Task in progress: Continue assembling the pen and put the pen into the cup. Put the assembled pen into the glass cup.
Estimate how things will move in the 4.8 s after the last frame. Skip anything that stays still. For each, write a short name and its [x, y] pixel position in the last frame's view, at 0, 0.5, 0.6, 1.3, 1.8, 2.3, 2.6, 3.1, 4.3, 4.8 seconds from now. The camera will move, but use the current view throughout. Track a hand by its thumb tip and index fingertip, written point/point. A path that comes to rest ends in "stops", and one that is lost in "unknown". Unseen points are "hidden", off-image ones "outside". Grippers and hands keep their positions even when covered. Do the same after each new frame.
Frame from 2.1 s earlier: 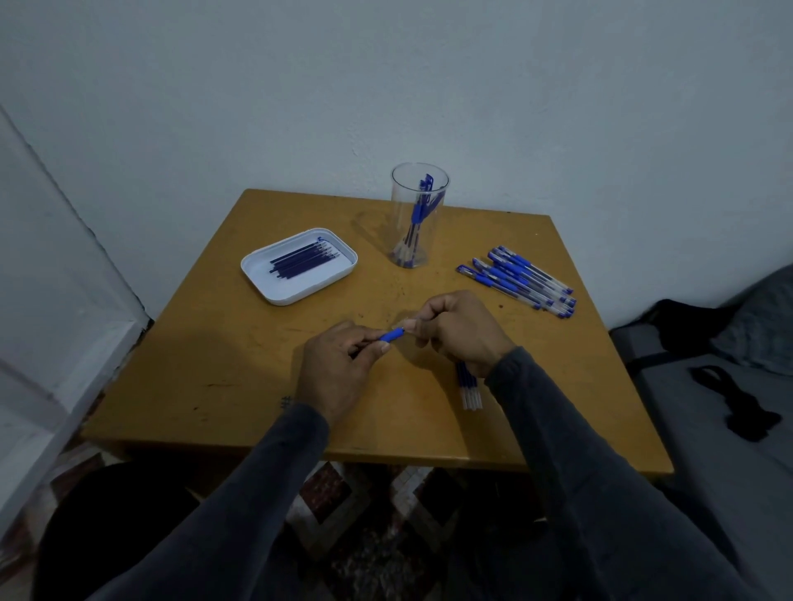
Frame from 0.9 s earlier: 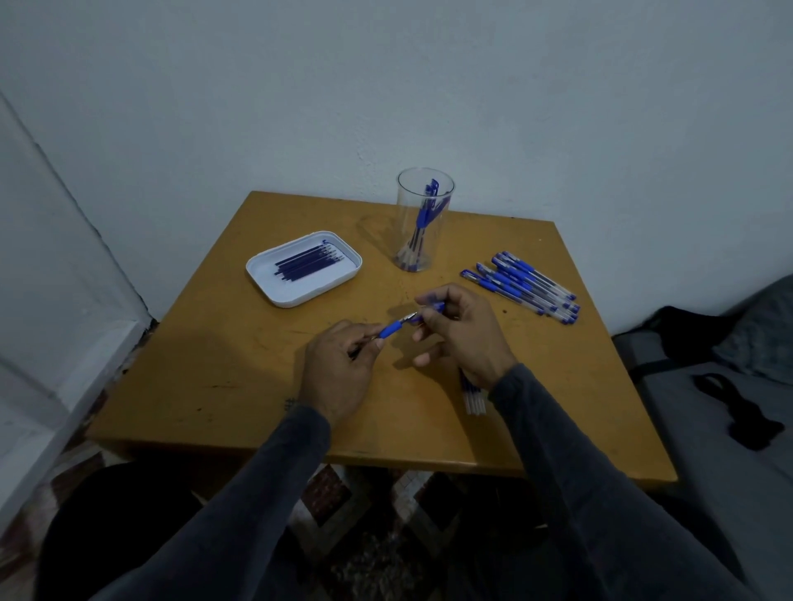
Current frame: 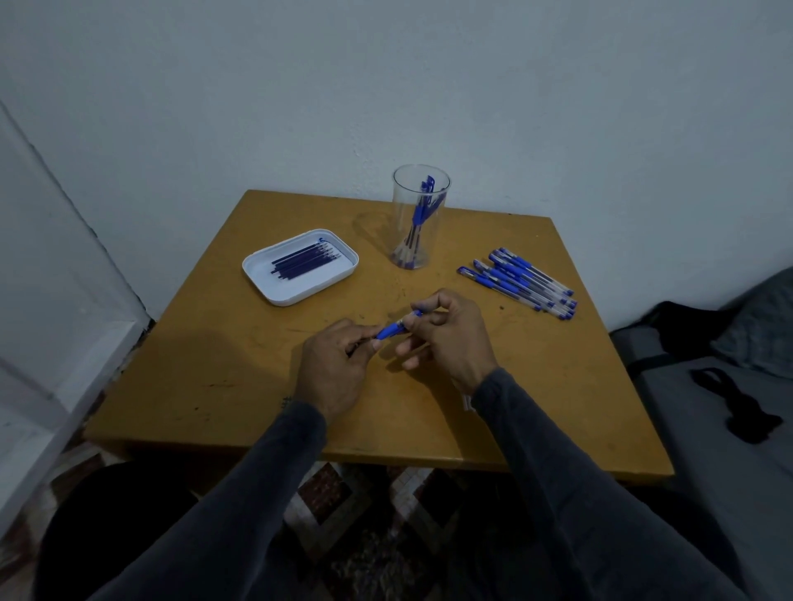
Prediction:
blue gel pen: [385, 333] [415, 271] [432, 227] [418, 201] [414, 221] hidden hidden hidden hidden hidden
blue gel pen: hidden hidden hidden hidden hidden hidden hidden [466, 278] [383, 342] [381, 343]
clear and blue pen cap: [413, 317] [444, 239] [468, 199] [426, 162] hidden hidden hidden hidden hidden hidden
clear and blue pen cap: hidden hidden hidden hidden hidden hidden hidden [458, 236] [408, 326] [407, 328]
left hand: [375, 338]/[384, 322] [379, 325]/[371, 295] [383, 320]/[373, 289] [402, 298]/[395, 271] [402, 297]/[395, 275] [403, 302]/[396, 282] [402, 299]/[395, 280] [394, 308]/[394, 301] [388, 344]/[392, 344] [383, 341]/[392, 347]
right hand: [409, 318]/[414, 310] [433, 246]/[448, 221] [455, 205]/[474, 177] [423, 166]/[424, 145] [426, 162]/[426, 159] [482, 284]/[484, 265] [476, 284]/[480, 261] [449, 242]/[455, 229] [405, 324]/[399, 325] [405, 325]/[398, 326]

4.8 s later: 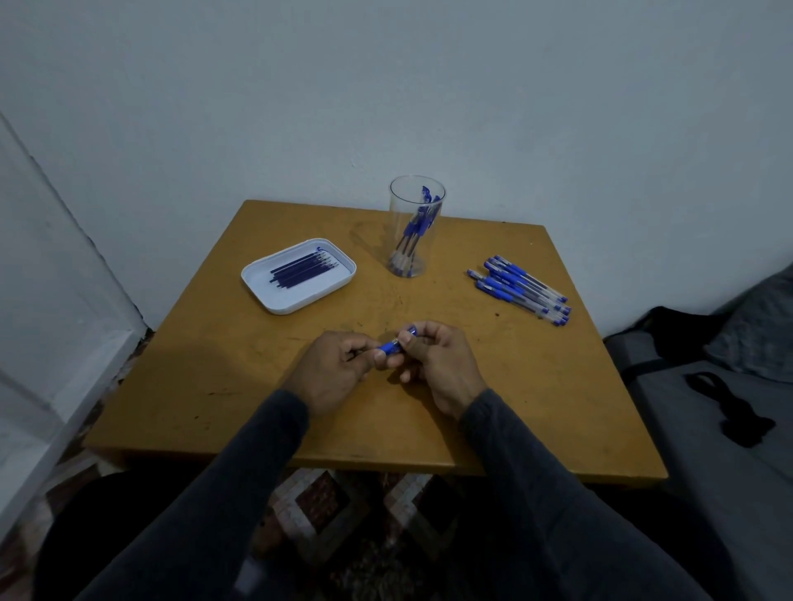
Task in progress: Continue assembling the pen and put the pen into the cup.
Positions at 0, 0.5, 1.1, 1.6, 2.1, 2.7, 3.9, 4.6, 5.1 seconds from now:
blue gel pen: [379, 351] [352, 332] [371, 348] [375, 354] [375, 352] [374, 352] [371, 342] stops
small metal pen tip: hidden [371, 306] [396, 328] [402, 343] [402, 337] [400, 337] hidden [395, 347] [395, 347]
blue ink refill: hidden hidden hidden hidden hidden hidden [390, 328] [491, 347] [470, 373]
left hand: [380, 349]/[389, 354] [354, 326]/[360, 319] [379, 354]/[377, 336] [383, 360]/[382, 345] [381, 357]/[381, 346] [380, 356]/[381, 344] [375, 344]/[378, 328] stops
right hand: [402, 333]/[396, 334] [413, 319]/[415, 314] [413, 308]/[411, 315] [401, 333]/[403, 344] [408, 342]/[399, 334] [404, 333]/[400, 336] [402, 320]/[387, 326] [488, 315]/[483, 305] [471, 351]/[471, 354]

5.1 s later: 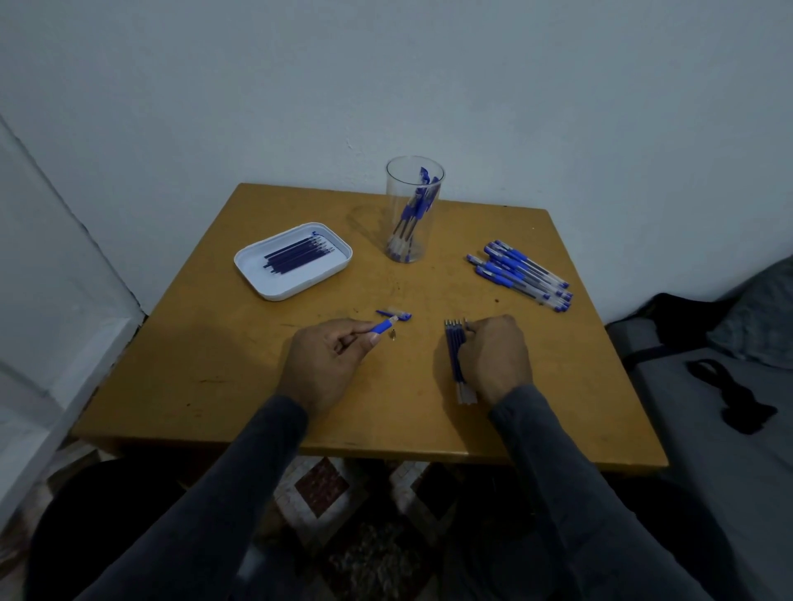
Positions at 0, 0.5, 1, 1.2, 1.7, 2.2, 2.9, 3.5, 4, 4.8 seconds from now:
blue gel pen: [369, 332] [369, 331] [278, 287] [234, 284] [213, 284] [217, 287] [282, 297] [363, 331] stops
blue ink refill: hidden hidden hidden hidden hidden [295, 272] [330, 262] [437, 284] [436, 295] [372, 332]
left hand: [373, 334]/[375, 318] [371, 332]/[373, 317] [281, 285]/[284, 280] [236, 280]/[238, 276] [216, 279]/[220, 278] [220, 284]/[222, 282] [287, 299]/[287, 285] [369, 332]/[373, 323] stops
right hand: [469, 338]/[469, 341] [464, 330]/[470, 337] [355, 280]/[351, 280] [313, 269]/[303, 263] [286, 259]/[280, 260] [291, 271]/[284, 272] [336, 278]/[325, 272] [426, 288]/[424, 298] [426, 297]/[423, 305] [422, 312]/[408, 317]

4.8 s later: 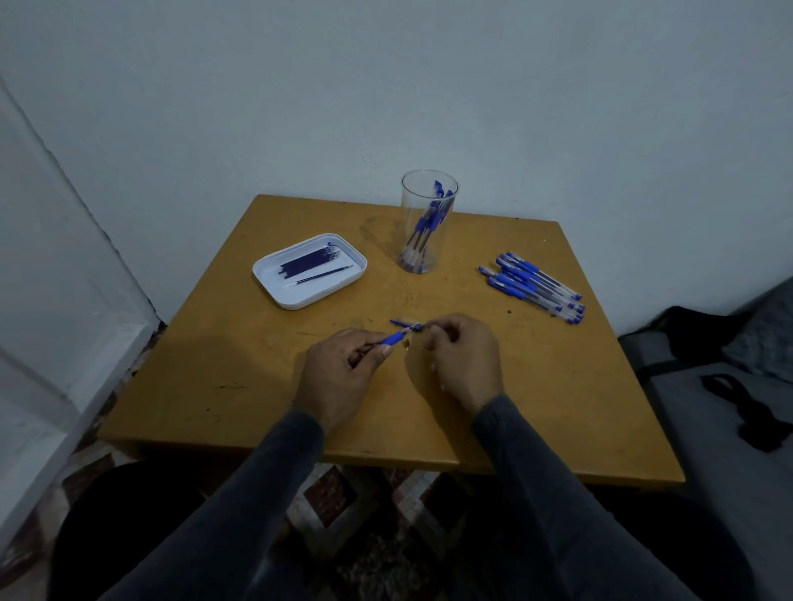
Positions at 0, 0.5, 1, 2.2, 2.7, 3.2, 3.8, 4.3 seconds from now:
clear and blue pen cap: [406, 325] [406, 325] [406, 325] [406, 325] [406, 325] [406, 325] [425, 312] [414, 322]
small metal pen tip: [406, 344] [407, 340] [416, 328] [412, 335] [408, 333] [397, 314] [400, 316] hidden
right hand: [436, 322]/[422, 327] [408, 331]/[406, 335] [426, 325]/[418, 322] [414, 328]/[412, 335] [411, 330]/[408, 332] [424, 305]/[423, 302] [422, 314]/[426, 307] [417, 323]/[414, 304]

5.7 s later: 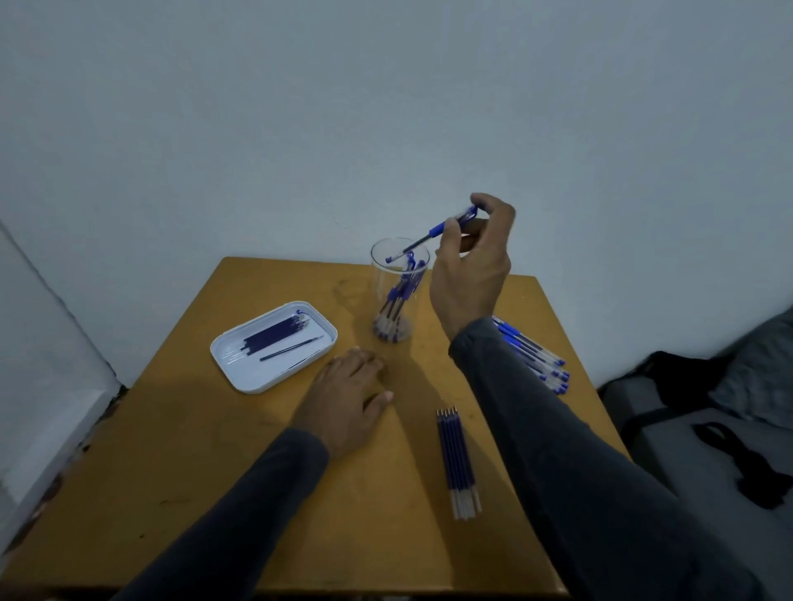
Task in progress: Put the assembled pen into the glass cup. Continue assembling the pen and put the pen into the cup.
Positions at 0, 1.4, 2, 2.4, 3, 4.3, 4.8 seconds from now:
blue gel pen: [431, 234] [395, 297] [395, 297] [395, 297] [395, 297] hidden hidden
blue gel pen: [512, 371] [512, 371] [510, 371] [507, 372] [427, 403] [346, 455] [328, 439]
clear and blue pen cap: hidden hidden hidden hidden [412, 364] [394, 425] [383, 427]
small metal pen tip: hidden hidden hidden hidden hidden [380, 429] [357, 399]
left hand: [390, 386]/[383, 352] [407, 403]/[401, 370] [408, 402]/[401, 371] [407, 401]/[400, 372] [366, 395]/[371, 390] [357, 441]/[369, 440] [338, 427]/[338, 411]
right hand: [459, 221]/[474, 200] [491, 370]/[491, 352] [489, 362]/[490, 345] [481, 365]/[482, 344] [411, 358]/[407, 351] [397, 406]/[391, 408] [373, 408]/[390, 407]

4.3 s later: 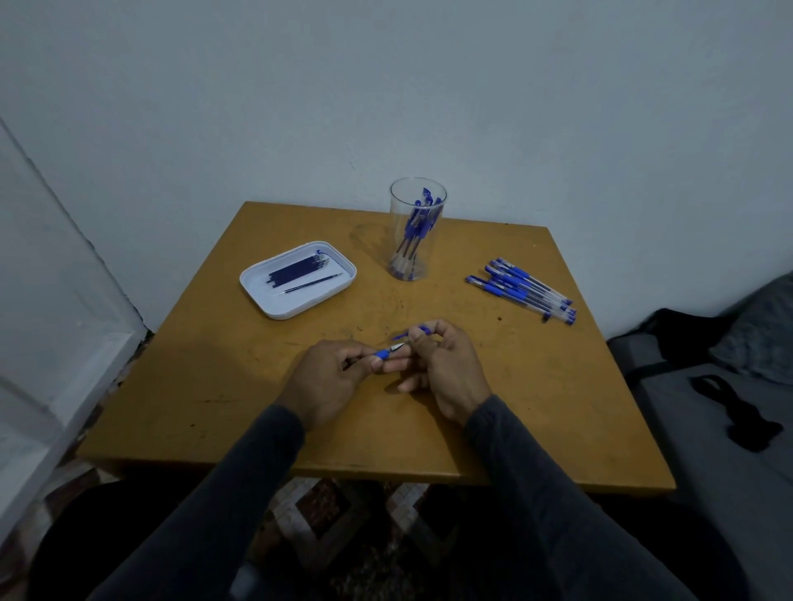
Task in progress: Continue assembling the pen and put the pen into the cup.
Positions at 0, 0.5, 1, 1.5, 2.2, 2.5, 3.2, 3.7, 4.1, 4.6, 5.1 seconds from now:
blue gel pen: [370, 358] [354, 343] [368, 356] [370, 358] [372, 359] [371, 359] [361, 349] [364, 346] [367, 351] stops
clear and blue pen cap: [414, 332] [403, 340] [394, 338] stops
small metal pen tip: [398, 347] [378, 320] [396, 340] [399, 344] [400, 345] [401, 344] [393, 354] stops
blue ink refill: hidden hidden hidden hidden hidden hidden [369, 344] [384, 333] [464, 315] [484, 372] [477, 376]
left hand: [377, 358]/[388, 357] [360, 344]/[360, 331] [374, 362]/[374, 343] [373, 358]/[376, 350] [375, 361]/[377, 351] [375, 360]/[376, 348] [365, 350]/[367, 340] [368, 347]/[372, 329] [371, 350]/[373, 335] stops
right hand: [414, 327]/[408, 330] [390, 333]/[406, 333] [408, 306]/[405, 337] [399, 349]/[392, 334] [400, 349]/[393, 336] [400, 348]/[394, 333] [394, 350]/[392, 345] [396, 325]/[385, 329] [499, 284]/[487, 286] [476, 341]/[475, 349] [479, 347]/[473, 369]

